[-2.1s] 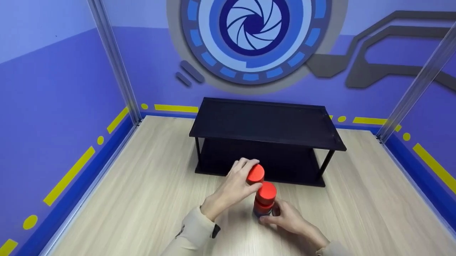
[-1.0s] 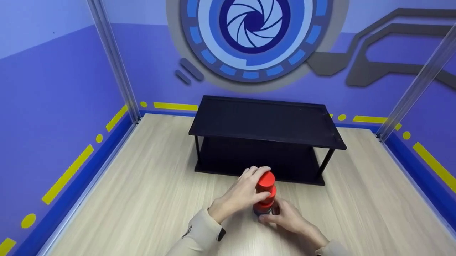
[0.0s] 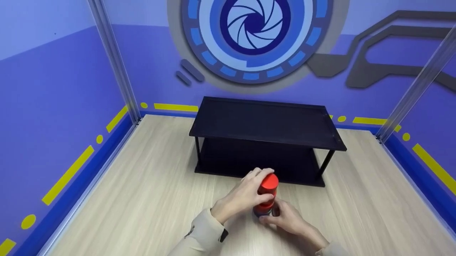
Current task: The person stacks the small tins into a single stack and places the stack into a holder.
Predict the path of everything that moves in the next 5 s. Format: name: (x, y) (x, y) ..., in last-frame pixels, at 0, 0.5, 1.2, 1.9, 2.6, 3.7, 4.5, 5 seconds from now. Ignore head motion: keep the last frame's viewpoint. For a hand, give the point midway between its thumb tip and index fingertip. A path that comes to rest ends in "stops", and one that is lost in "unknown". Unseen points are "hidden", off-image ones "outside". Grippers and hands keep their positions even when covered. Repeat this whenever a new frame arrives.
left hand: (276, 185) (276, 185) (276, 186) (276, 186) (276, 186) (272, 187) (260, 206) (264, 208)

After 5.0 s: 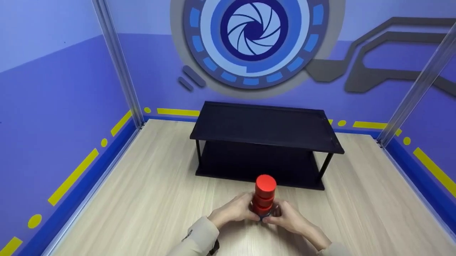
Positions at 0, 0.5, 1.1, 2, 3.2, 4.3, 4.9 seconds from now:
small red tin: (265, 186) (266, 185) (267, 179) (268, 165) (270, 140) (272, 114) (272, 99)
stack of red and blue tins: (263, 206) (263, 205) (264, 198) (264, 186) (266, 163) (268, 139) (269, 124)
left hand: (263, 211) (263, 210) (263, 205) (263, 195) (266, 174) (267, 151) (268, 136)
right hand: (266, 215) (265, 215) (265, 209) (266, 198) (268, 178) (270, 155) (271, 140)

